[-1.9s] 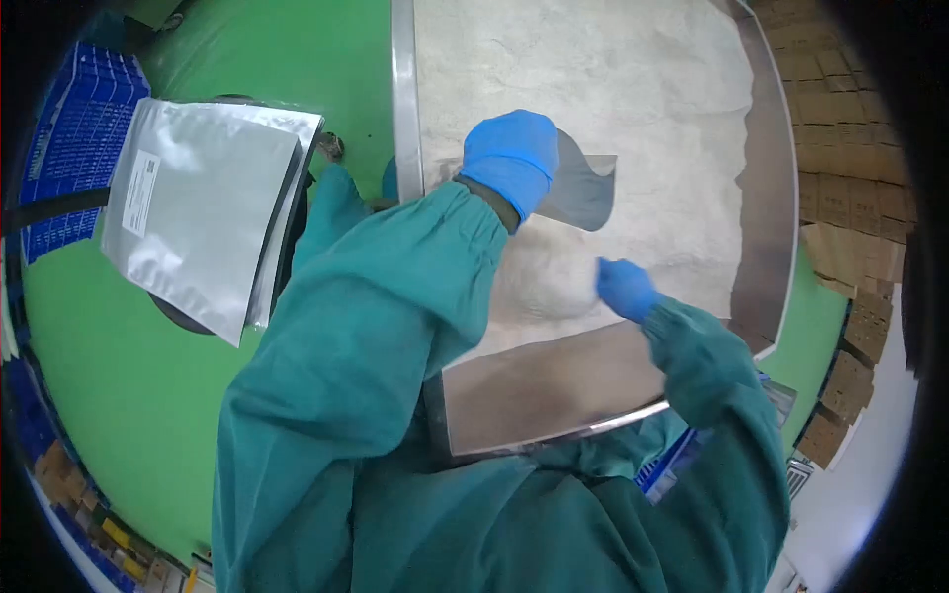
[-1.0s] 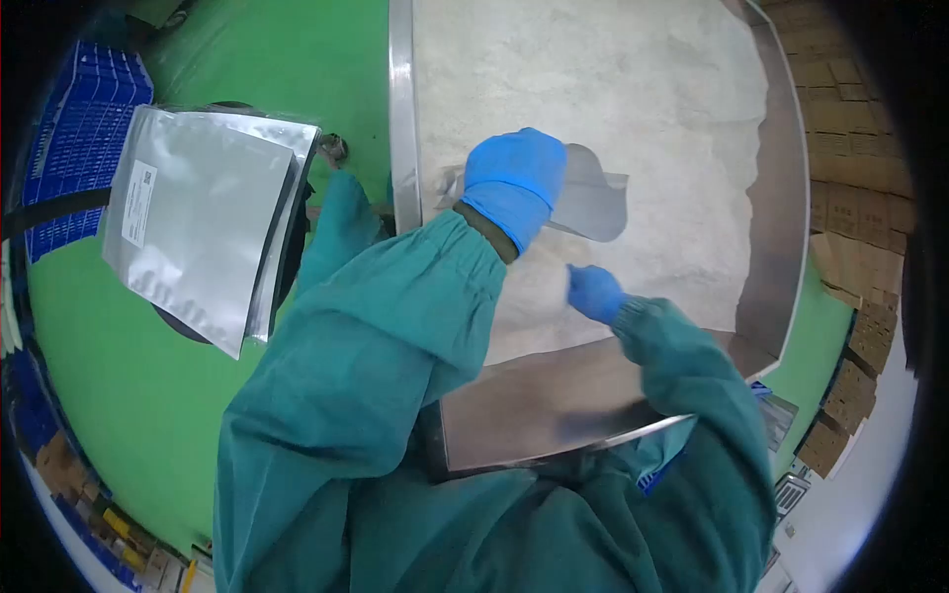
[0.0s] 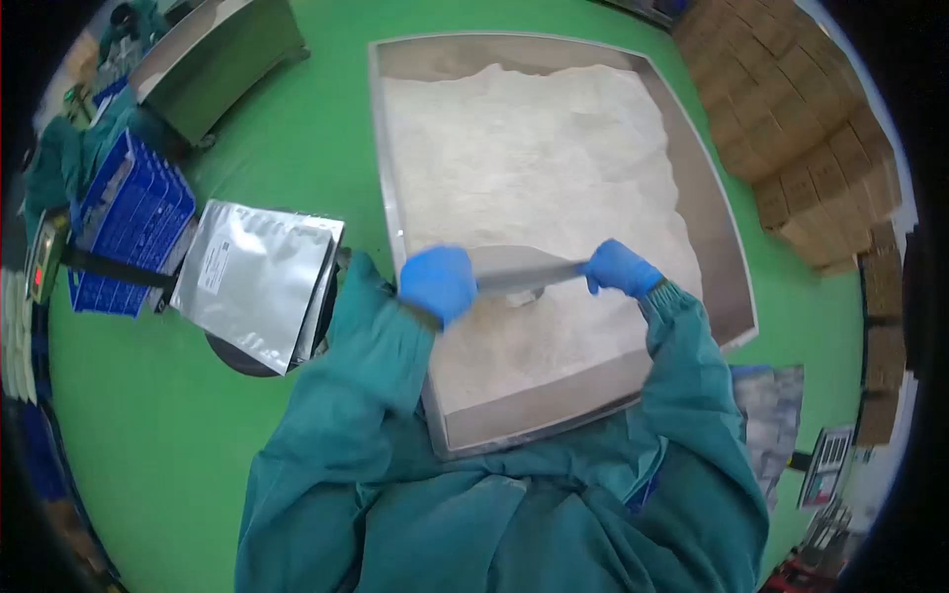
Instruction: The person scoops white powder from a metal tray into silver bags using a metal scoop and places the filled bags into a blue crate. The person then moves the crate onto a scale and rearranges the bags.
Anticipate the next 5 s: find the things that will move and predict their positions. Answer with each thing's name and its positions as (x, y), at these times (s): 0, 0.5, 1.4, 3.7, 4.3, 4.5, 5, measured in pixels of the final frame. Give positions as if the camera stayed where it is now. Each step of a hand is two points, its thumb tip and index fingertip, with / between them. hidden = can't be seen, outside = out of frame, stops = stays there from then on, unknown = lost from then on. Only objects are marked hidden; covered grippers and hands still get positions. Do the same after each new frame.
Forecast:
metal scoop: (522, 295) (522, 295) (522, 295) (522, 295) (522, 295) (510, 295) (480, 305)
silver foil bag: (515, 270) (680, 484) (715, 511) (734, 559) hidden hidden hidden
silver foil bag: (255, 282) (255, 282) (255, 282) hidden (530, 175) (500, 217) (515, 216)
left hand: (471, 284)/(457, 288) (661, 397)/(611, 408) (657, 304)/(618, 274) unknown
right hand: (579, 271)/(590, 286) (720, 427)/(734, 396) (753, 500)/(752, 507) unknown

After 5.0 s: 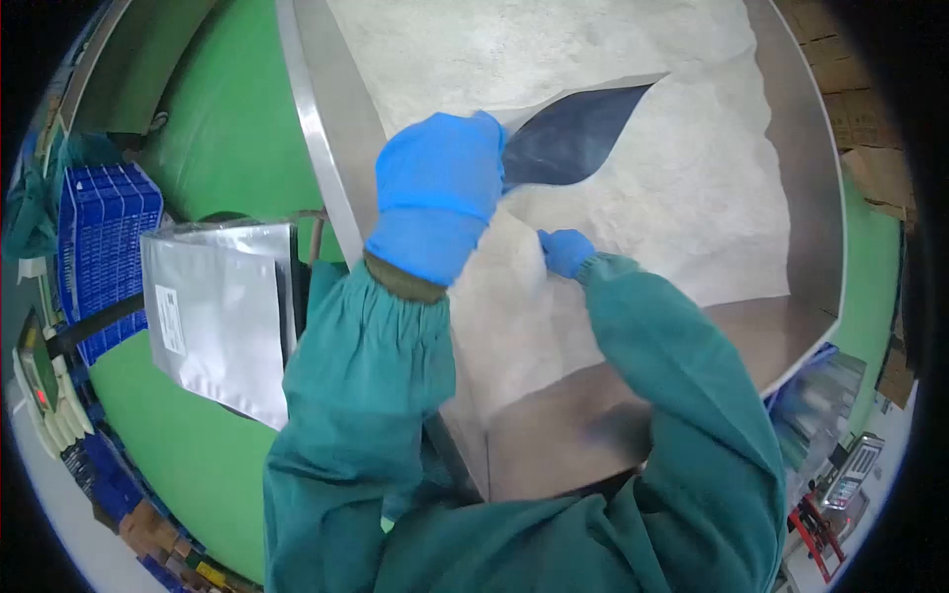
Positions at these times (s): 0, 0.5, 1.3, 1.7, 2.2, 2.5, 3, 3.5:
metal scoop: (520, 258) (670, 281) (664, 315) (669, 235) (580, 309) (704, 247) (603, 293) (603, 293)
silver foil bag: (560, 136) (482, 288) (599, 257) (591, 287) (591, 247) (579, 241) (576, 254) (682, 570)
left hand: (501, 131)/(484, 130) (599, 287)/(588, 273) (547, 230)/(541, 226) (549, 251)/(544, 245) (536, 225)/(527, 220) (539, 234)/(534, 233) (533, 271)/(523, 260) outside/(602, 588)
right hand: (553, 250)/(550, 235) (716, 322)/(719, 310) (704, 327)/(703, 321) (719, 284)/(727, 276) (609, 317)/(610, 306) (748, 302)/(749, 288) (627, 248)/(647, 235) (744, 531)/(754, 509)

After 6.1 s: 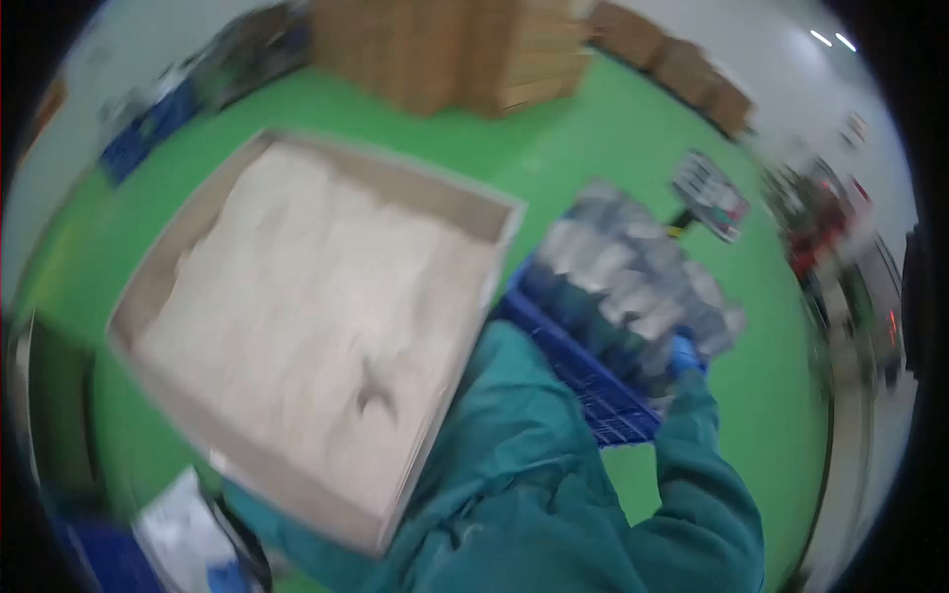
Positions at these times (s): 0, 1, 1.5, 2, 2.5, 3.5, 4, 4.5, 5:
metal scoop: (374, 393) (401, 274) (382, 423) (320, 360) hidden hidden (316, 336) (372, 389) (372, 389)
silver foil bag: (184, 534) (121, 529) (249, 328) (310, 394) (275, 386) (272, 384) (283, 392) (278, 401) (400, 427)
left hand: (240, 563)/(232, 565) (140, 579)/(133, 575) (225, 379)/(215, 363) (272, 393)/(273, 395) (240, 392)/(240, 396) (242, 395)/(243, 396) (246, 396)/(249, 395) (244, 436)/(244, 443) (331, 444)/(329, 470)
right hand: (674, 334)/(675, 341) (397, 279)/(402, 272) (383, 398)/(378, 395) (311, 354)/(312, 345) (356, 394)/(350, 383) (375, 409)/(377, 406) (278, 344)/(285, 333) (298, 356)/(319, 361) (503, 367)/(504, 343)

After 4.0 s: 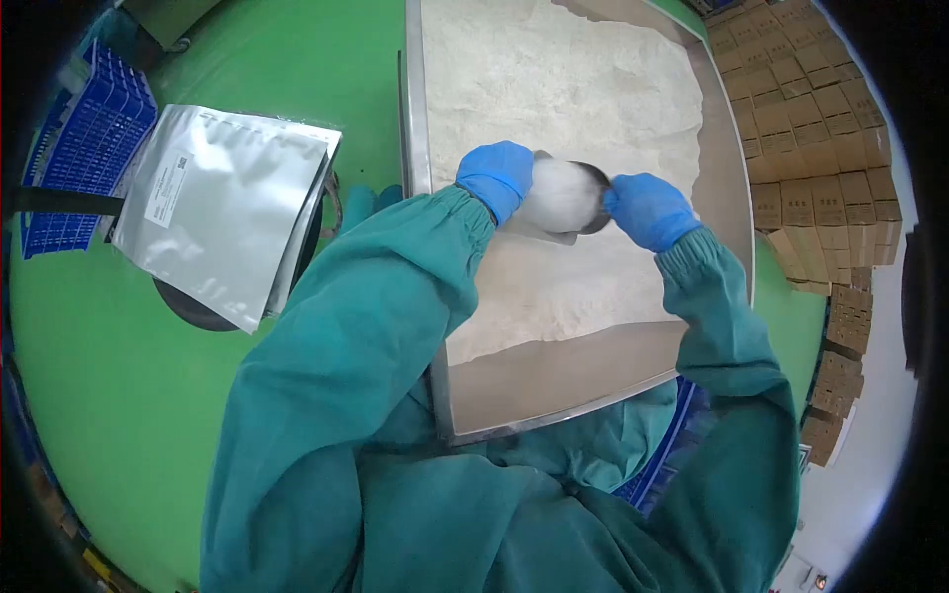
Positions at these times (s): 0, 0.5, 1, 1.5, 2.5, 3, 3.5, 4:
metal scoop: (578, 199) (538, 274) stops
silver foil bag: (541, 212) (574, 237) (724, 488) hidden hidden hidden hidden (687, 556)
left hand: (521, 170)/(516, 171) (522, 221)/(499, 219) (756, 467)/(718, 471) unknown
right hand: (634, 205)/(641, 204) (637, 241)/(634, 263) (772, 496)/(776, 480) unknown

